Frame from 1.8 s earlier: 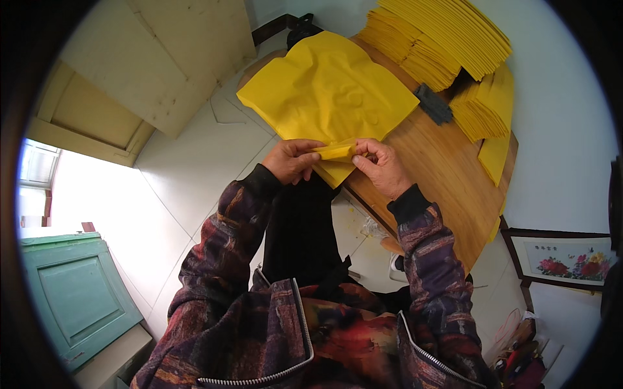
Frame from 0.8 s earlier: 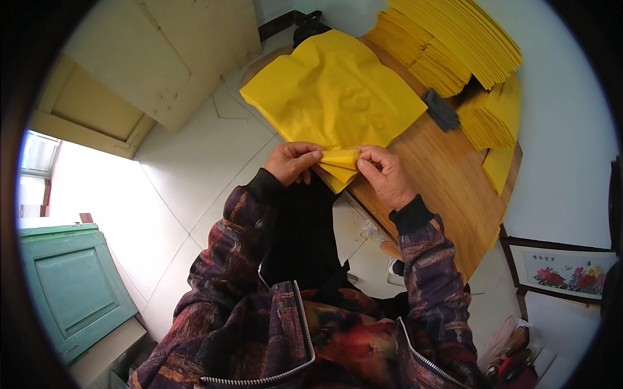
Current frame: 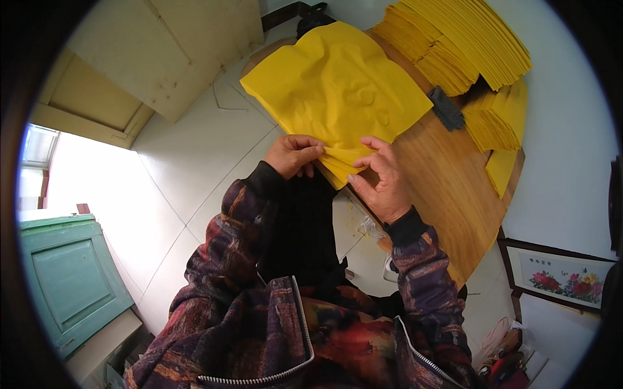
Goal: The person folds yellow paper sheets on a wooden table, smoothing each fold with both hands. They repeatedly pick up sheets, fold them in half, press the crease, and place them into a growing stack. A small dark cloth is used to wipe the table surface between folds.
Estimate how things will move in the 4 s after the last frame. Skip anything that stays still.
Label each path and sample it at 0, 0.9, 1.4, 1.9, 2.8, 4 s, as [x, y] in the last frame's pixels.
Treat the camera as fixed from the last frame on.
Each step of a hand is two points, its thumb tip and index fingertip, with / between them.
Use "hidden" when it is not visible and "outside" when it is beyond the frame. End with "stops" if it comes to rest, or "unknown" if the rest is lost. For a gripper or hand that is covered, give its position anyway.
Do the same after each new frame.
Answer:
right hand: [356, 173]/[362, 167] [364, 158]/[368, 155] [352, 174]/[354, 169] [399, 143]/[398, 142] [420, 129]/[426, 129] [353, 173]/[356, 163]

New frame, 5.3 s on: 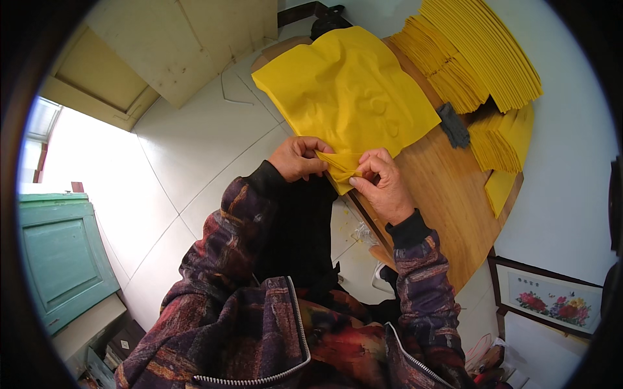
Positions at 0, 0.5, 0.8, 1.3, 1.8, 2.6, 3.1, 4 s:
right hand: [352, 182]/[361, 177] [354, 185]/[358, 173] [353, 184]/[360, 182] [353, 182]/[360, 178] [354, 184]/[357, 180] [354, 183]/[359, 172] [354, 184]/[358, 182] [449, 138]/[452, 135]

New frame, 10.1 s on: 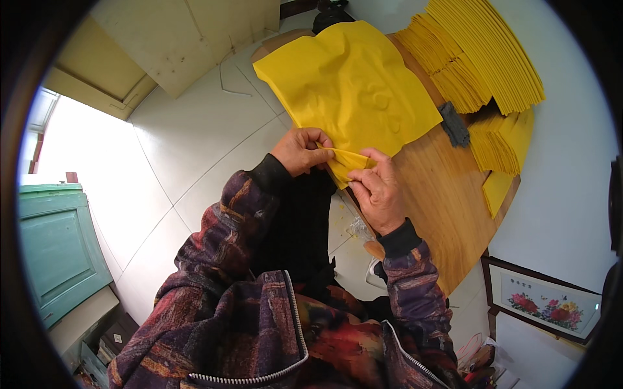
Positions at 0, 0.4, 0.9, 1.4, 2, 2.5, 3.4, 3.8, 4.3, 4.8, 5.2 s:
right hand: [353, 183]/[356, 178] [355, 179]/[359, 176] [442, 134]/[453, 129] [447, 128]/[450, 133] [356, 180]/[358, 175] stops

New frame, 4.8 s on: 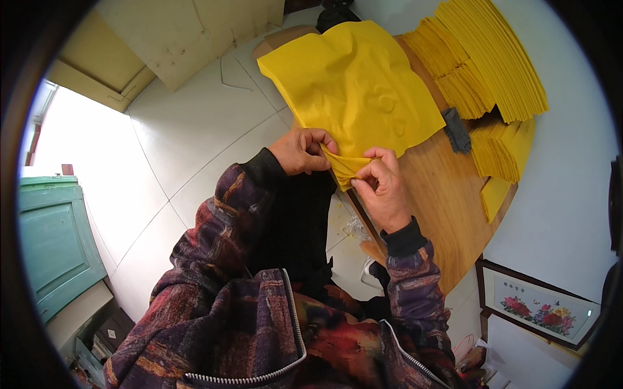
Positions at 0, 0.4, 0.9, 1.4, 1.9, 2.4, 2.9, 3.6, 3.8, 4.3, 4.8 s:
left hand: [330, 166]/[334, 154] [331, 161]/[332, 154] [336, 155]/[331, 155] [335, 159]/[333, 155] [335, 159]/[332, 156] [337, 156]/[332, 155] [332, 164]/[333, 155] [338, 155]/[332, 156] [337, 156]/[332, 156] [331, 167]/[334, 156] [334, 162]/[333, 156]

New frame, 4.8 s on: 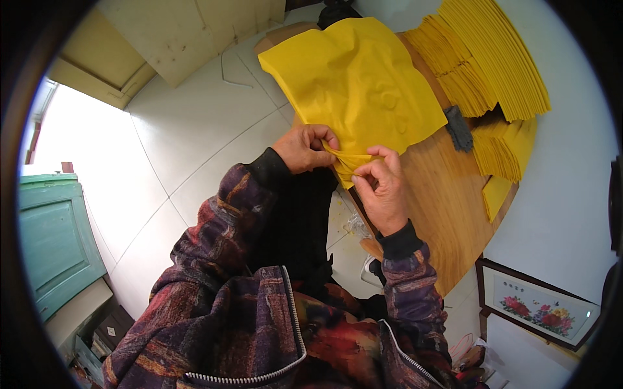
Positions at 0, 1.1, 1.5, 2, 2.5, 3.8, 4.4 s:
right hand: [356, 179]/[360, 176] [359, 178]/[364, 176] [442, 146]/[448, 140] [452, 133]/[455, 137] [357, 194]/[358, 183] [356, 184]/[359, 177] [359, 180]/[362, 178]

